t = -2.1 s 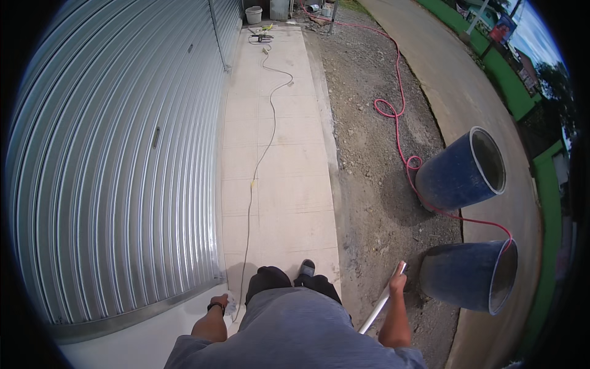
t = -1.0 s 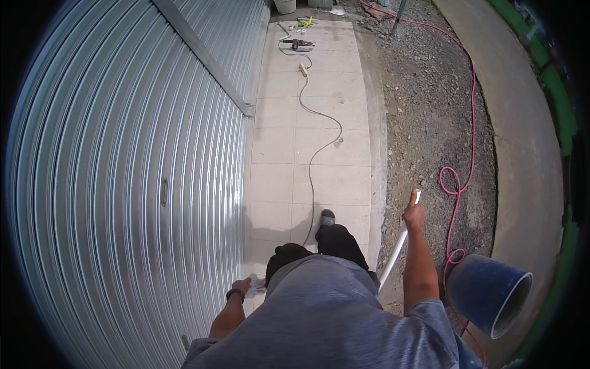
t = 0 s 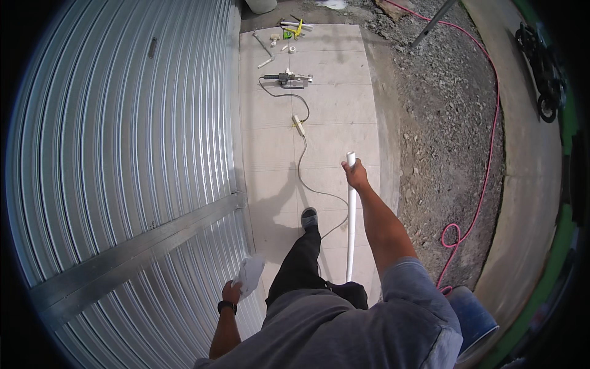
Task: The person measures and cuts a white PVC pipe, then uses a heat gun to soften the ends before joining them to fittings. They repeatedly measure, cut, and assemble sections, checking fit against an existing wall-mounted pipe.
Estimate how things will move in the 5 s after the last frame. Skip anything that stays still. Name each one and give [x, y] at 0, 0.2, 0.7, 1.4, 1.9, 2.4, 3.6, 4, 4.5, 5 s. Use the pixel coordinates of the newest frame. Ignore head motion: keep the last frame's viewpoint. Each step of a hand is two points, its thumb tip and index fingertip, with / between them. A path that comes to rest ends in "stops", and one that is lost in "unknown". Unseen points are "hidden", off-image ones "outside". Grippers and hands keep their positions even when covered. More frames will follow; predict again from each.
long white plastic pipe: [351, 242] [331, 161] [331, 161] [331, 161] [331, 161] [331, 161] [329, 158] [330, 126] [330, 123] [331, 120]
white cloth rag: [249, 275] [244, 281] [278, 189] [342, 48] [358, 24] [358, 2] [312, 41] stops
left hand: [239, 282]/[235, 280] [241, 277]/[237, 274] [270, 207]/[263, 201] [336, 48]/[333, 44] [361, 35]/[355, 42] [404, 22]/[403, 24] [331, 133]/[325, 134] [336, 105]/[331, 108] [339, 97]/[335, 103] [332, 92]/[329, 100]
right hand: [343, 164]/[352, 162] [358, 130]/[364, 129] [441, 172]/[451, 180] [354, 26]/[352, 27] [344, 15]/[343, 16] [343, 0]/outside [285, 50]/[283, 53] [302, 54]/[298, 52] [298, 28]/[288, 29] [297, 30]/[284, 30]

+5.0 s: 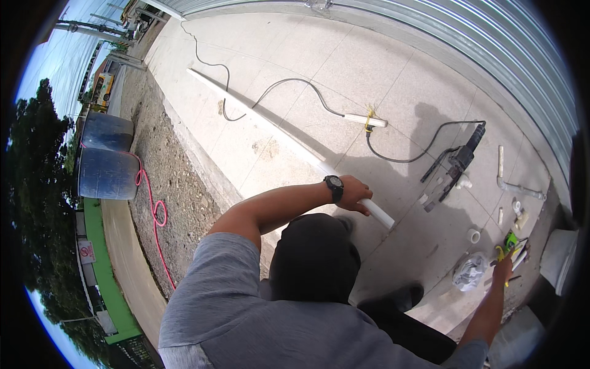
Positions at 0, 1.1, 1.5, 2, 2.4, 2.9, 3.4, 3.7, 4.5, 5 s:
long white plastic pipe: [281, 136] [421, 142] [461, 211] [468, 222] [488, 236] [486, 230] [489, 239] [489, 242] [447, 187] [443, 203]
yellow pipe cutter: [503, 259] [498, 251] [486, 263] [488, 265] [488, 266] [482, 264] [478, 269] [472, 270] [495, 266] [485, 269]
left hand: [367, 214]/[362, 199] [505, 195]/[492, 173] [495, 231]/[494, 212] [487, 240]/[492, 223] [498, 254]/[494, 232] [495, 255]/[496, 228] [493, 263]/[498, 231] [490, 265]/[494, 236] [473, 208]/[472, 196] [465, 227]/[462, 212]
right hand: [498, 264]/[514, 245] [506, 237]/[498, 236] [485, 253]/[489, 245] [486, 255]/[488, 251] [482, 258]/[489, 251] [459, 276]/[471, 261] [457, 275]/[472, 262] [451, 277]/[464, 265] [472, 275]/[480, 265] [464, 275]/[479, 259]

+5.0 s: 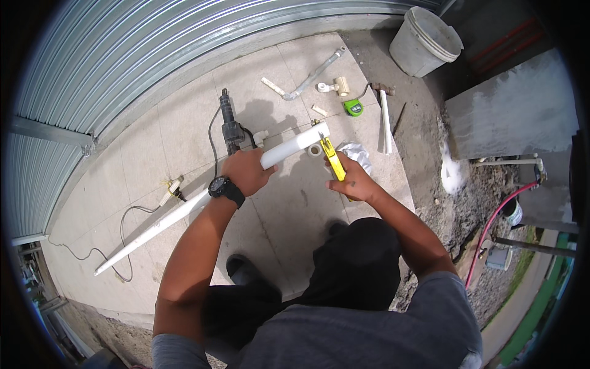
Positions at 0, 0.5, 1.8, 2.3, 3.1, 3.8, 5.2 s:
long white plastic pipe: [194, 204] [197, 201] [205, 216] [207, 208] [211, 206] [226, 234] [226, 222]
yellow pipe cutter: [333, 160] [332, 169] [343, 176] [346, 173] [336, 170] [350, 197] [333, 186]
left hand: [273, 168]/[259, 164] [276, 190]/[259, 191] [277, 178]/[273, 175] [283, 173]/[269, 168] [284, 197]/[268, 197] [295, 206]/[290, 205] [287, 200]/[274, 198]
right hand: [327, 185]/[326, 160] [330, 194]/[326, 172] [334, 194]/[340, 194] [336, 196]/[339, 191] [331, 184]/[328, 164] [350, 222]/[350, 216] [328, 204]/[337, 206]

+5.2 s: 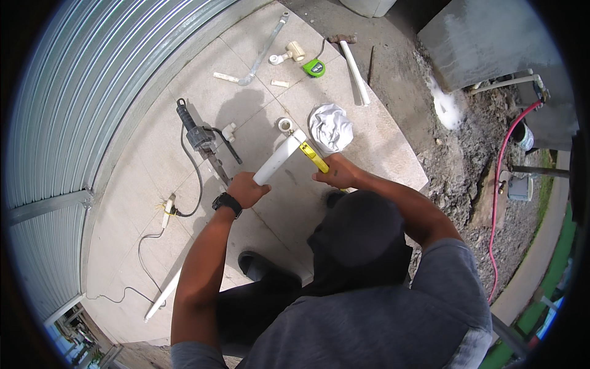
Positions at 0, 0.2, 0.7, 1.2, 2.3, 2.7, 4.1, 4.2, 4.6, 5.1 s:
long white plastic pipe: [217, 226] [211, 230] [212, 234] [207, 230] [176, 204] [182, 208] [173, 224] [172, 223] [175, 212] [196, 223]
yellow pipe cutter: [313, 157] [315, 154] [315, 154] [309, 145] [274, 102] [288, 99] [277, 110] [276, 112] [275, 114] [271, 127]
left hand: [270, 186]/[258, 188] [270, 180]/[258, 182] [273, 177]/[259, 181] [264, 171]/[251, 175] [225, 138]/[214, 143] [231, 136]/[221, 139] [231, 147]/[220, 148] [230, 149]/[219, 149] [230, 155]/[220, 153] [234, 174]/[224, 181]
right hand: [314, 177]/[326, 177] [312, 167]/[323, 170] [311, 172]/[324, 170] [307, 161]/[319, 159] [285, 95]/[285, 106] [309, 86]/[301, 114] [275, 125]/[288, 124] [276, 126]/[288, 125] [274, 129]/[286, 129] [275, 141]/[286, 140]

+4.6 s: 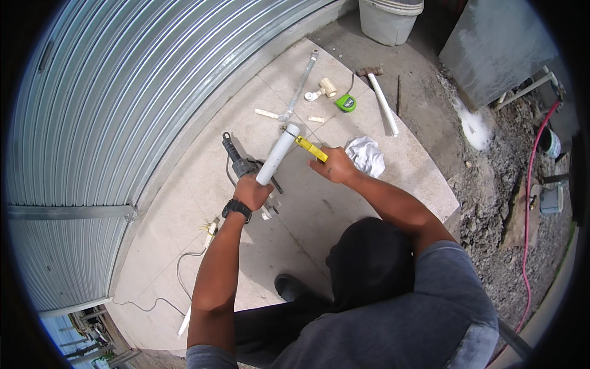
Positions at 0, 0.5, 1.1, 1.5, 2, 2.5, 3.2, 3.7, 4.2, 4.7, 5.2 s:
long white plastic pipe: [219, 232] [238, 244] [241, 242] [233, 247] [227, 252] [196, 271] [202, 269] [218, 287] [211, 296] [213, 297] [206, 296]
white pipe coupling: [322, 158] [322, 158] [322, 158] [322, 158] [322, 158] [322, 158] [318, 170] [325, 201] stops
yellow pipe cutter: [312, 149] [309, 160] [311, 153] [327, 146] [332, 133] stops
black pipe heating tool: [242, 167] [242, 167] [242, 167] [242, 167] [242, 167] [242, 167] [242, 167] [242, 167] [253, 164] [255, 202] [288, 207]
left hand: [272, 185]/[263, 184] [275, 202]/[266, 208] [278, 200]/[268, 206] [268, 206]/[260, 216] [248, 216]/[248, 242] [247, 239]/[238, 250] [257, 244]/[249, 247] [285, 272]/[276, 267] [292, 283]/[286, 276] [288, 287]/[287, 276] [272, 289]/[266, 283]
right hand: [311, 163]/[322, 162] [312, 173]/[322, 172] [315, 165]/[326, 163] [331, 158]/[343, 157] [343, 146]/[346, 125] [344, 156]/[335, 140] [321, 173]/[325, 158] [308, 189]/[309, 174] [247, 152]/[244, 155] [270, 188]/[268, 186] [295, 230]/[305, 224]

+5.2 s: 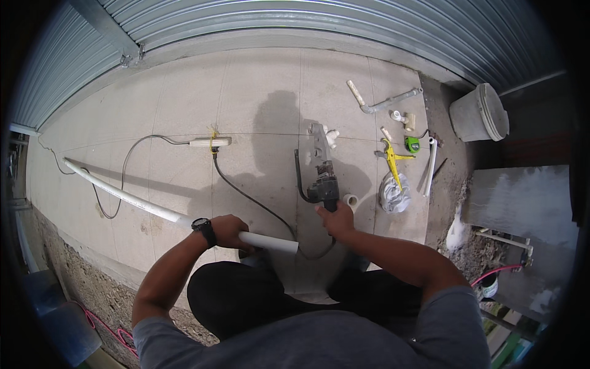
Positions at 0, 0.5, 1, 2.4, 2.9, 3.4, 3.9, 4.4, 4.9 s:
long white plastic pipe: [161, 212] [173, 160] [177, 161] [178, 162] [179, 161] [182, 161] [182, 160] [178, 163] [182, 162]
white pipe coupling: [351, 200] [351, 200] [347, 176] [318, 155] stops
black pipe heating tool: [325, 183] [311, 213] stops
left hand: [251, 250]/[241, 238] [255, 167]/[241, 160] [262, 160]/[244, 161] [261, 161]/[246, 161] [266, 161]/[250, 162] [263, 163]/[247, 160] [262, 163]/[241, 148] [210, 147]/[222, 157] [217, 149]/[221, 153]
right hand: [314, 207]/[323, 207] [334, 227]/[337, 209] [348, 180]/[352, 168] [323, 152]/[319, 149] [326, 152]/[322, 149] [323, 151]/[318, 151] [314, 149]/[313, 151] [322, 145]/[320, 152] [322, 142]/[321, 153]

